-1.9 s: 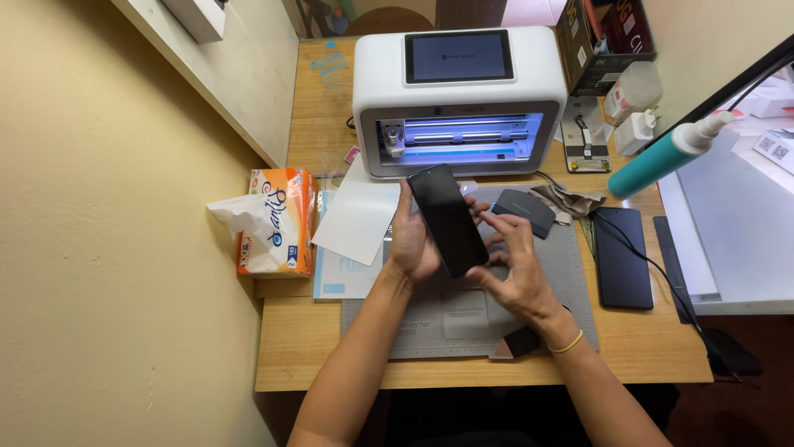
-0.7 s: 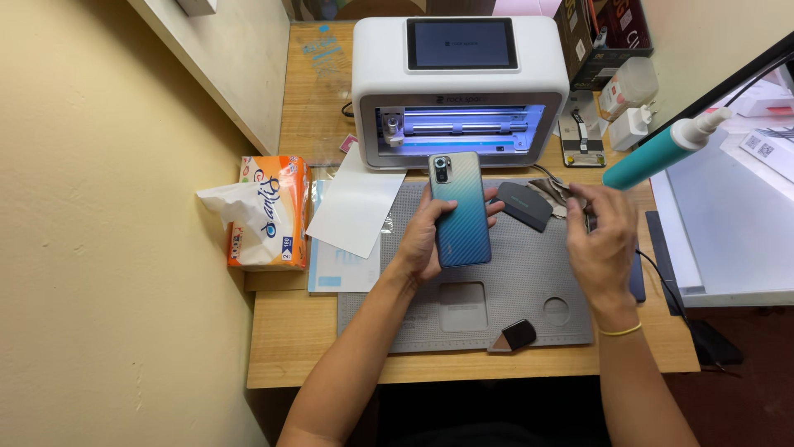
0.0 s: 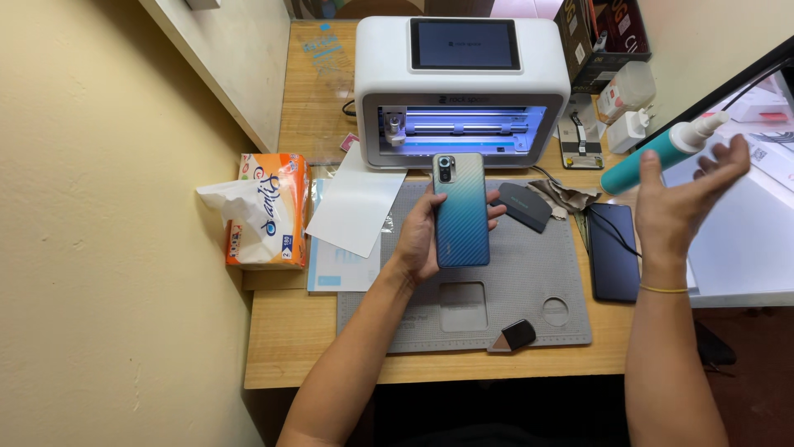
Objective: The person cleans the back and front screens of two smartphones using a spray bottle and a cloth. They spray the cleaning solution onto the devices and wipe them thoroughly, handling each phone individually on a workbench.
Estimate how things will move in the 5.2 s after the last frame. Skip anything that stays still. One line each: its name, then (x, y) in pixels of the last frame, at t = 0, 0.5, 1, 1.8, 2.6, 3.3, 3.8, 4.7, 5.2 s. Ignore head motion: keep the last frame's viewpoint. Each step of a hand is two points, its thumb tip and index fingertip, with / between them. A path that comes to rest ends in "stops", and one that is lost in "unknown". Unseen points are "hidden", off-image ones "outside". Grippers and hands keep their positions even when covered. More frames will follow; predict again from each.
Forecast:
blue gradient smartphone: (460, 210) (466, 211) (469, 211) (468, 216) (465, 215) (472, 216) (474, 224) (470, 229) (469, 228)
teal spray bottle: (660, 154) (593, 242) (519, 229) (673, 157) stops
small beige cleaning cloth: (567, 196) (567, 196) (567, 196) (567, 196) (597, 177) (467, 230) (466, 229) (499, 191) (497, 183)
left hand: (449, 199)/(482, 188) (443, 193)/(488, 187) (452, 195)/(489, 197) (450, 197)/(494, 196) (451, 196)/(496, 197) (423, 186)/(484, 190) (417, 188)/(493, 187) (411, 191)/(481, 189) (409, 191)/(482, 185)
right hand: (653, 161)/(735, 146) (595, 224)/(602, 150) (508, 246)/(499, 189) (665, 140)/(712, 134) (593, 179)/(585, 162) (447, 319)/(428, 260) (439, 321)/(432, 235) (461, 255)/(476, 183) (457, 251)/(468, 180)

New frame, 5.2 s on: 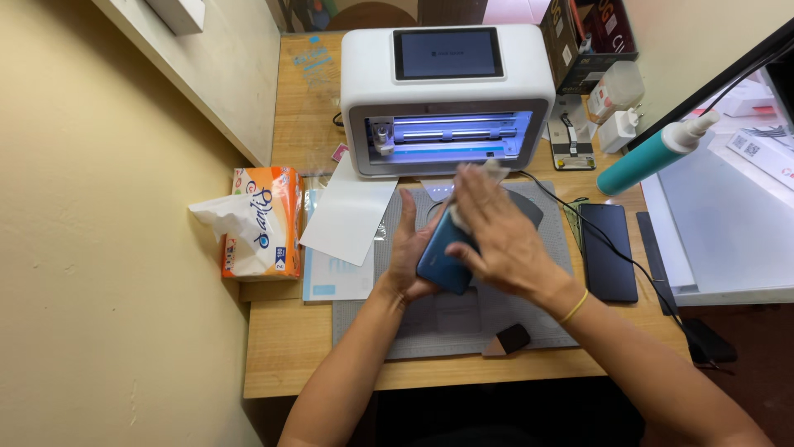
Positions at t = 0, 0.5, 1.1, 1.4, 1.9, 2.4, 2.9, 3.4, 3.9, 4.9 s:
blue gradient smartphone: (455, 236) (455, 236) (460, 233) (458, 233) (443, 215) (443, 221) (453, 233) (454, 235) (451, 232) (435, 217)
teal spray bottle: (653, 154) (653, 154) (653, 154) (653, 154) (653, 154) (649, 150) (530, 247) (525, 241) (583, 190) (644, 158)
small beige cleaning cloth: (476, 192) (467, 205) (494, 197) (487, 215) (462, 241) (477, 270) (477, 270) (477, 270) (477, 270) (490, 244)
left hand: (394, 202)/(468, 192) (388, 204)/(468, 197) (447, 224)/(464, 198) (449, 221)/(464, 193) (430, 210)/(433, 179) (432, 208)/(448, 176) (431, 207)/(470, 192) (436, 212)/(471, 198) (436, 206)/(472, 199) (421, 199)/(442, 172)
right hand: (444, 259)/(452, 187) (445, 274)/(445, 202) (471, 253)/(480, 180) (470, 272)/(474, 194) (460, 303)/(441, 275) (632, 151)/(694, 123) (509, 253)/(512, 165) (499, 240)/(486, 179) (557, 181)/(600, 130) (486, 235)/(487, 225)

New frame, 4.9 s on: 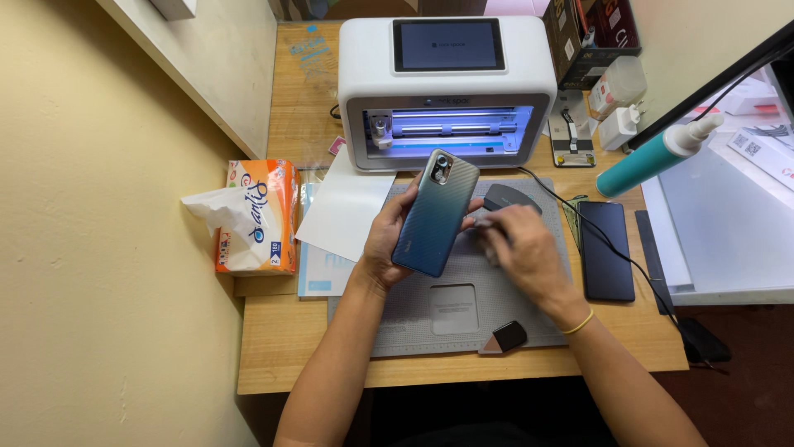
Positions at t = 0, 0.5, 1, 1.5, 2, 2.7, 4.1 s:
blue gradient smartphone: (435, 214) (453, 230) stops
small beige cleaning cloth: (491, 242) (454, 196) (466, 194) (472, 188) (467, 182) (469, 182) (448, 213)
left hand: (421, 195)/(443, 168) (436, 215)/(452, 191) (443, 215)/(458, 183) (442, 215)/(458, 181) (442, 215)/(458, 181) (438, 204)/(463, 180) (401, 199)/(458, 194)
right hand: (487, 232)/(487, 222) (449, 215)/(448, 205) (465, 196)/(469, 196) (468, 188)/(472, 189) (467, 184)/(473, 182) (471, 178)/(474, 178) (446, 219)/(448, 217)

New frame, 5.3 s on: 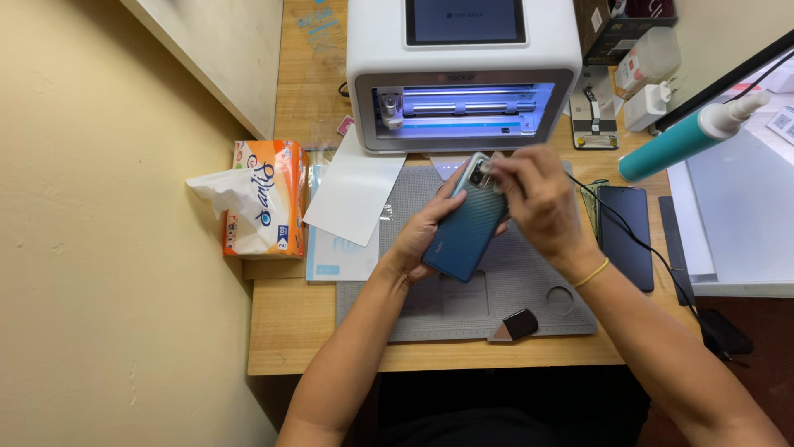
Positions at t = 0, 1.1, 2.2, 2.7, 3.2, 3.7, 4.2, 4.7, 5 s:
blue gradient smartphone: (469, 217) (470, 226) (450, 263) (448, 266) (447, 264) (450, 267) (451, 255) (443, 263) (445, 262)
small beige cleaning cloth: (494, 173) (488, 185) (465, 225) (458, 223) (451, 222) (465, 236) (479, 251) (426, 296) (435, 280)
left hand: (465, 205)/(472, 167) (481, 227)/(478, 180) (471, 294)/(435, 245) (471, 296)/(436, 245) (469, 296)/(434, 244) (471, 297)/(428, 245) (467, 289)/(435, 250) (439, 323)/(407, 277) (442, 324)/(411, 274)
right hand: (497, 176)/(499, 174) (488, 182)/(490, 179) (456, 227)/(461, 227) (447, 233)/(452, 233) (445, 239)/(449, 239) (438, 236)/(443, 234) (482, 254)/(483, 251) (424, 313)/(425, 307) (434, 290)/(438, 290)

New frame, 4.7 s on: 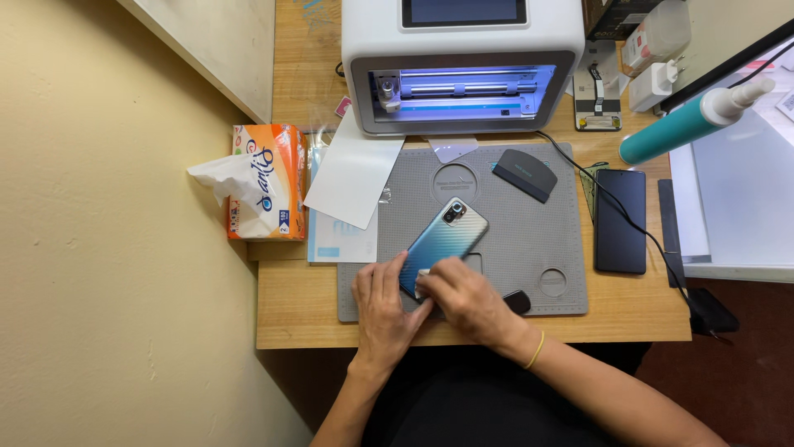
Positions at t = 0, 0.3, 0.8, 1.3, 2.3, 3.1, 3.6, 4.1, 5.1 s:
blue gradient smartphone: (440, 247) (442, 247) (454, 222) (454, 222) (448, 228) (448, 239) (429, 231) (429, 223) (433, 208)
small beige cleaning cloth: (423, 279) (432, 267) (440, 269) (454, 241) (503, 191) (526, 200) (531, 218) (507, 235) (493, 238)
left hand: (436, 304)/(405, 262) (439, 306)/(409, 259) (444, 293)/(423, 235) (460, 291)/(434, 248) (446, 205)/(452, 197) (427, 210)/(482, 225) (402, 197)/(461, 213) (401, 194)/(462, 206) (405, 192)/(446, 182)
right hand: (421, 296)/(422, 290) (431, 274)/(435, 274) (437, 283)/(439, 281) (448, 248)/(453, 248) (490, 185)/(481, 177) (508, 182)/(498, 170) (518, 205)/(510, 202) (501, 225)/(498, 208) (664, 118)/(752, 74)

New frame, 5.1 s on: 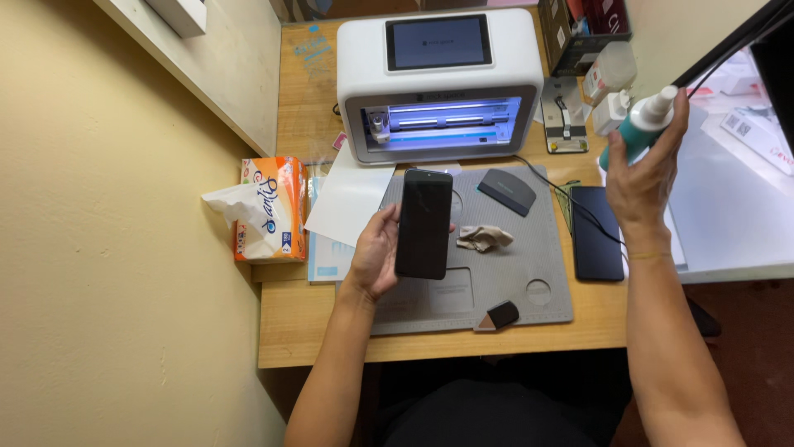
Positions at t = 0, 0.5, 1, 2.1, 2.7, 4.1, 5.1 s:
blue gradient smartphone: (424, 225) (433, 224) (435, 223) (429, 223) (432, 234) stops
teal spray bottle: (638, 130) (519, 261) (483, 221) (617, 141) stops
small beige cleaning cloth: (484, 237) (484, 237) (484, 237) (484, 237) (429, 196) (419, 185) (407, 208)
left hand: (399, 210)/(436, 201) (417, 209)/(443, 207) (418, 211)/(441, 211) (409, 210)/(438, 205) (413, 223)/(439, 221) (372, 216)/(436, 205) (376, 222)/(433, 215)
right hand: (620, 139)/(683, 99) (514, 253)/(490, 184) (480, 242)/(447, 195) (517, 211)/(516, 193) (438, 215)/(441, 211) (427, 200)/(428, 195) (411, 227)/(417, 224)

